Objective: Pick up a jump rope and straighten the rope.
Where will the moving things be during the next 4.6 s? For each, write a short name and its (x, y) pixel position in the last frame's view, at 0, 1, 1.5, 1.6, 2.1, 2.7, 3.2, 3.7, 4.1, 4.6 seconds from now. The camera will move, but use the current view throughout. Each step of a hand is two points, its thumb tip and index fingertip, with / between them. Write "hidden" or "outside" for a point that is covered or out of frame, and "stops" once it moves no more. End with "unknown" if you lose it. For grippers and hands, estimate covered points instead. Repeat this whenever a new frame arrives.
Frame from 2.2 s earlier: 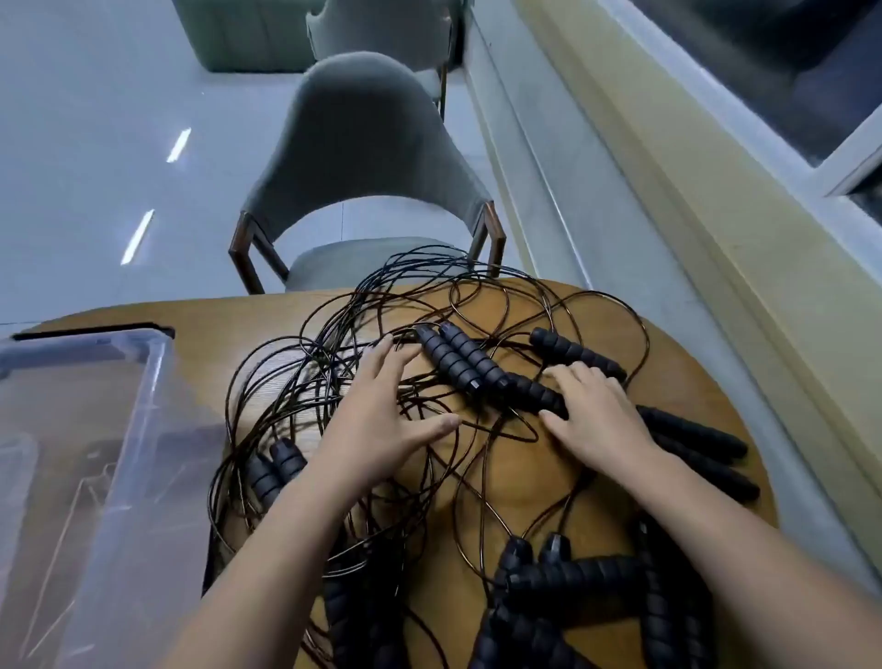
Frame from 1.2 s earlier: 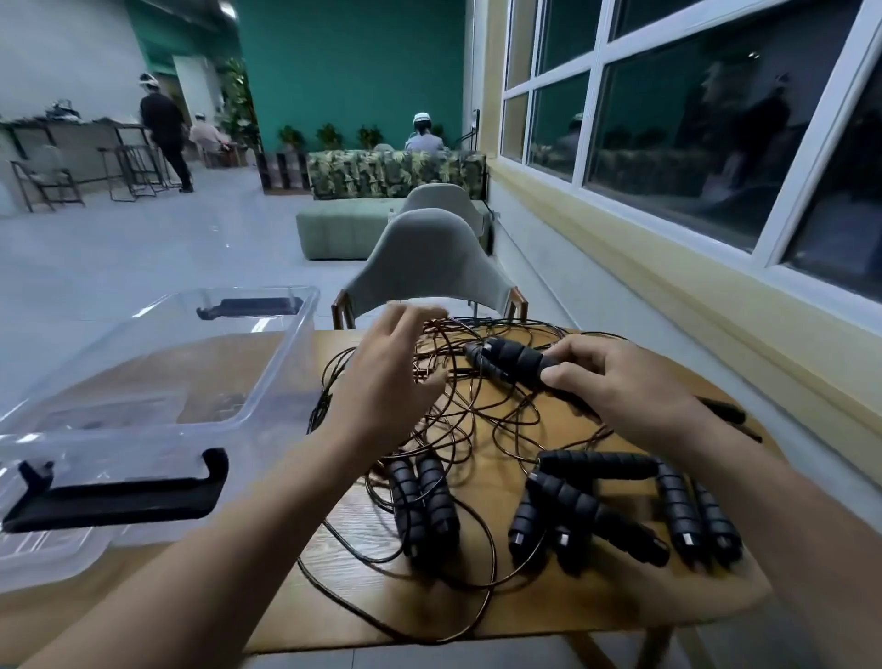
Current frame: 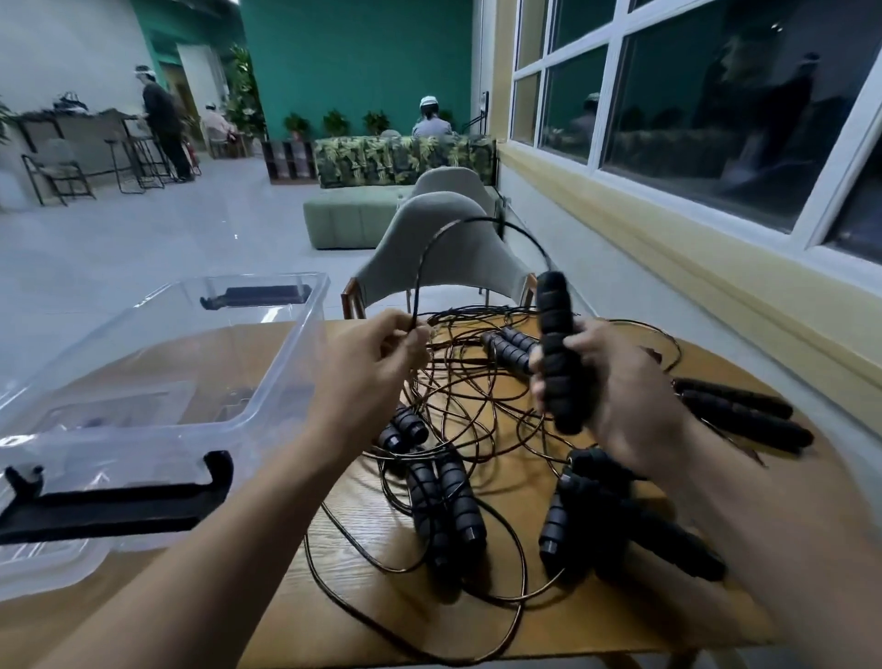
black jump rope with foam handles: (558, 348) (557, 316) (575, 341) (538, 368) (529, 342) (611, 305) (508, 379) (555, 330) (616, 300) (573, 333)
left hand: (423, 328)/(428, 338) (464, 368)/(478, 368) (476, 354)/(479, 357) (482, 349)/(485, 352) (476, 360)/(476, 372) (454, 352)/(453, 373) (461, 353)/(469, 366) (455, 354)/(446, 376) (440, 337)/(438, 346) (445, 343)/(445, 343)
right hand: (560, 341)/(535, 328) (509, 287)/(514, 296) (530, 310)/(533, 319) (489, 343)/(494, 338) (480, 324)/(494, 325) (576, 264)/(583, 283) (461, 355)/(469, 350) (507, 298)/(517, 304) (575, 263)/(587, 269) (531, 294)/(534, 307)

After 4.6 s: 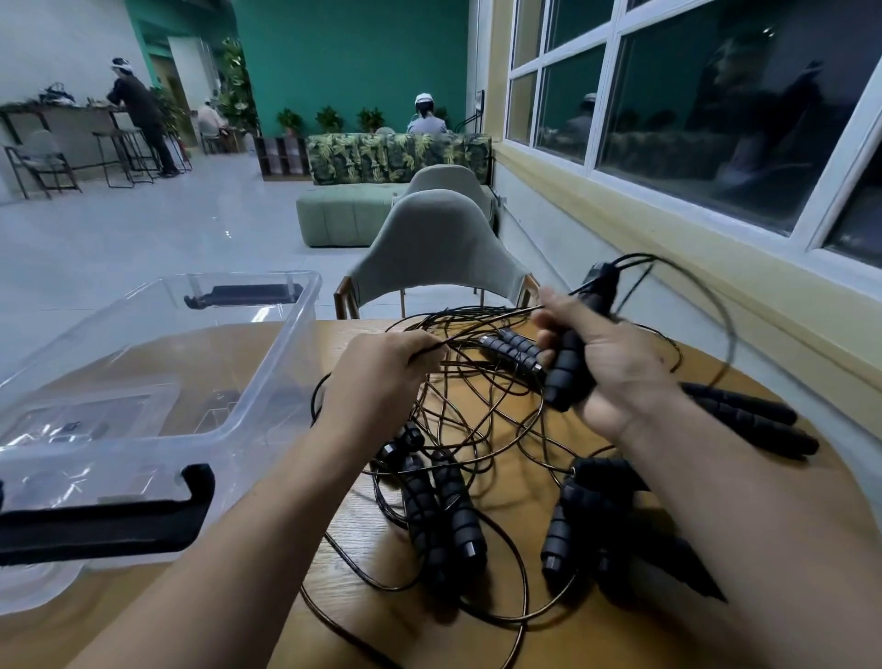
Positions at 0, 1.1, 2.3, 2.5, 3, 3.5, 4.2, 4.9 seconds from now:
black jump rope with foam handles: (579, 338) (589, 312) (545, 350) (524, 348) (552, 269) (526, 261) (508, 336) (586, 247)
left hand: (444, 347)/(444, 348) (484, 371)/(468, 354) (479, 360)/(474, 369) (472, 364)/(467, 372) (476, 406)/(467, 406) (470, 365)/(492, 378) (458, 342)/(464, 351) (466, 357)/(461, 372)
right hand: (536, 297)/(538, 311) (538, 280)/(546, 290) (486, 333)/(501, 336) (472, 352)/(488, 360) (492, 271)/(509, 270) (469, 254)/(490, 252) (454, 333)/(465, 334) (529, 221)/(547, 227)

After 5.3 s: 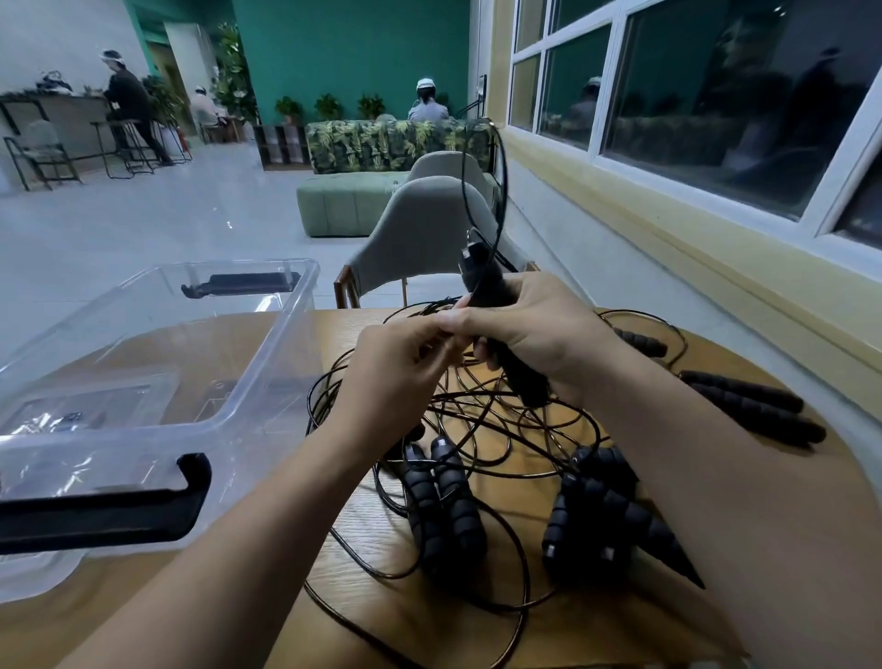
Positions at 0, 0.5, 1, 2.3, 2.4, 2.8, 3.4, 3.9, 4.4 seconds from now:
black jump rope with foam handles: (503, 324) (565, 249) (551, 276) (471, 415) (467, 419) (468, 384) (582, 269) (524, 334) (436, 416)
left hand: (461, 332)/(469, 337) (455, 340)/(455, 340) (465, 353)/(467, 347) (367, 293)/(387, 307) (364, 293)/(384, 307) (375, 285)/(396, 311) (486, 324)/(502, 365) (429, 294)/(445, 317) (381, 278)/(399, 304)
right hand: (446, 325)/(458, 325) (496, 228)/(517, 232) (490, 231)/(503, 244) (421, 414)/(423, 417) (406, 422)/(415, 425) (414, 382)/(417, 381) (536, 238)/(552, 235) (466, 309)/(480, 311) (369, 410)/(384, 412)

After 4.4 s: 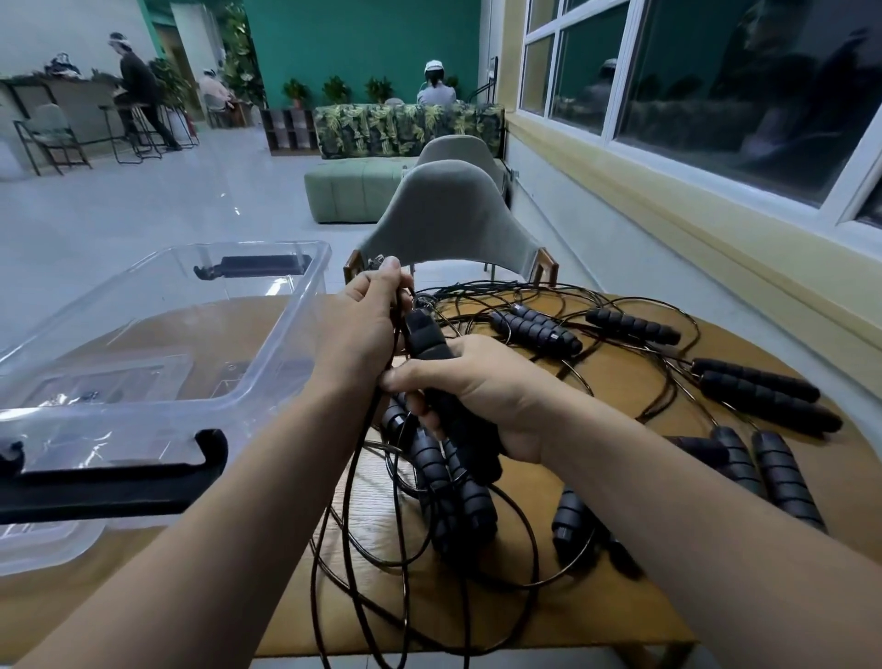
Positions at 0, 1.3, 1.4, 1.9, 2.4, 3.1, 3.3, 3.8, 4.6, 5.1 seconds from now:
black jump rope with foam handles: (449, 397) (533, 337) (513, 368) (484, 396) (583, 291) (490, 390) (496, 371) (566, 299) (558, 323) (557, 300)
left hand: (395, 259)/(413, 285) (464, 281)/(479, 326) (437, 262)/(449, 310) (396, 249)/(409, 296) (510, 341)/(513, 369) (445, 271)/(462, 290) (437, 261)/(453, 281) (508, 340)/(519, 338) (473, 299)/(487, 284) (518, 325)/(528, 330)
right hand: (383, 390)/(398, 392) (476, 310)/(477, 318) (453, 351)/(455, 352) (421, 385)/(429, 385) (531, 263)/(541, 260) (437, 376)/(446, 376) (445, 351)/(454, 360) (503, 276)/(514, 282) (499, 308)/(510, 316) (493, 277)/(474, 287)

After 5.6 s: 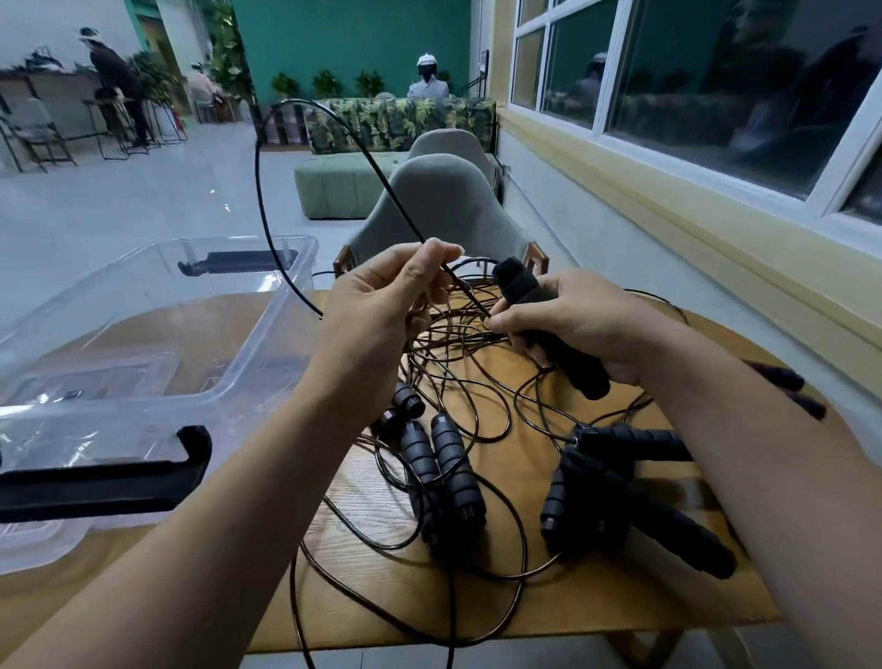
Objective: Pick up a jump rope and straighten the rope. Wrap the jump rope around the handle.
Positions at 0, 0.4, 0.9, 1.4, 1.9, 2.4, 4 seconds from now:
black jump rope with foam handles: (550, 334) (553, 292) (552, 290) (508, 347) (469, 349) (503, 421) (510, 439)
left hand: (433, 255)/(455, 262) (501, 327)/(507, 317) (514, 326)/(514, 335) (428, 260)/(437, 263) (393, 242)/(401, 245) (483, 326)/(483, 349) (479, 347)/(467, 362)
right hand: (493, 329)/(498, 326) (492, 277)/(501, 281) (491, 262)/(491, 263) (454, 356)/(453, 331) (435, 354)/(438, 336) (469, 381)/(451, 394) (497, 471)/(454, 468)

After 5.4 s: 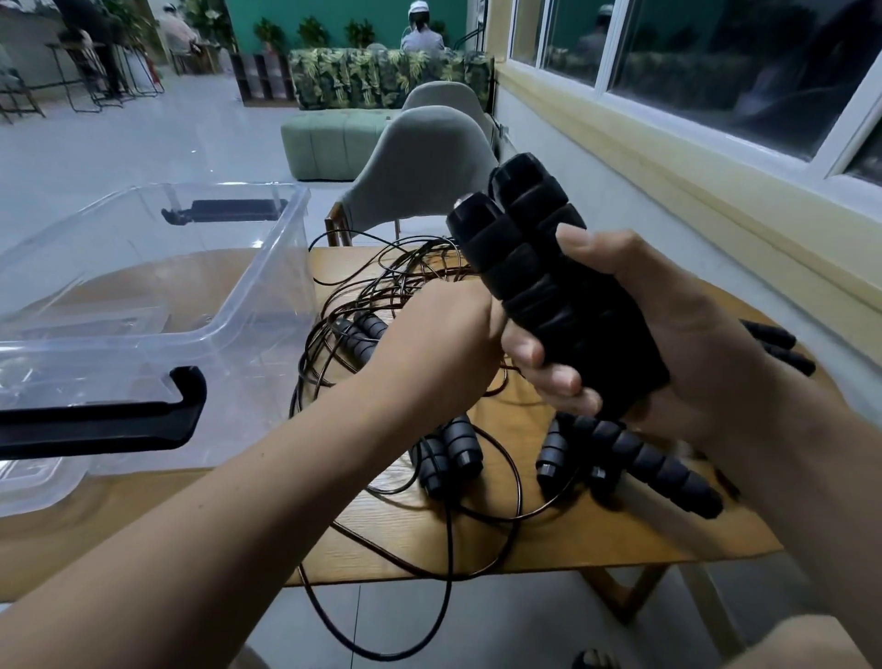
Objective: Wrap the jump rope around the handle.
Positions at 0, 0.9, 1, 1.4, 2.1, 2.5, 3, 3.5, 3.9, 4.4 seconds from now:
black jump rope with foam handles: (558, 287) (542, 398) (535, 412) (526, 426) (589, 283) (557, 347) (515, 434) (520, 466) (563, 327) (555, 250)
left hand: (513, 325)/(492, 355) (507, 411)/(485, 396) (509, 414)/(486, 391) (509, 340)/(477, 364) (522, 323)/(498, 356) (515, 336)/(484, 346) (529, 391)/(493, 372) (525, 380)/(489, 383) (491, 325)/(482, 346) (501, 295)/(508, 328)
right hand: (561, 237)/(492, 291) (496, 412)/(514, 417) (499, 455)/(512, 446) (532, 497)/(529, 465) (598, 237)/(543, 285) (529, 302)/(521, 339) (492, 406)/(494, 445) (551, 497)/(532, 490) (598, 365)/(540, 350) (553, 283)/(578, 228)

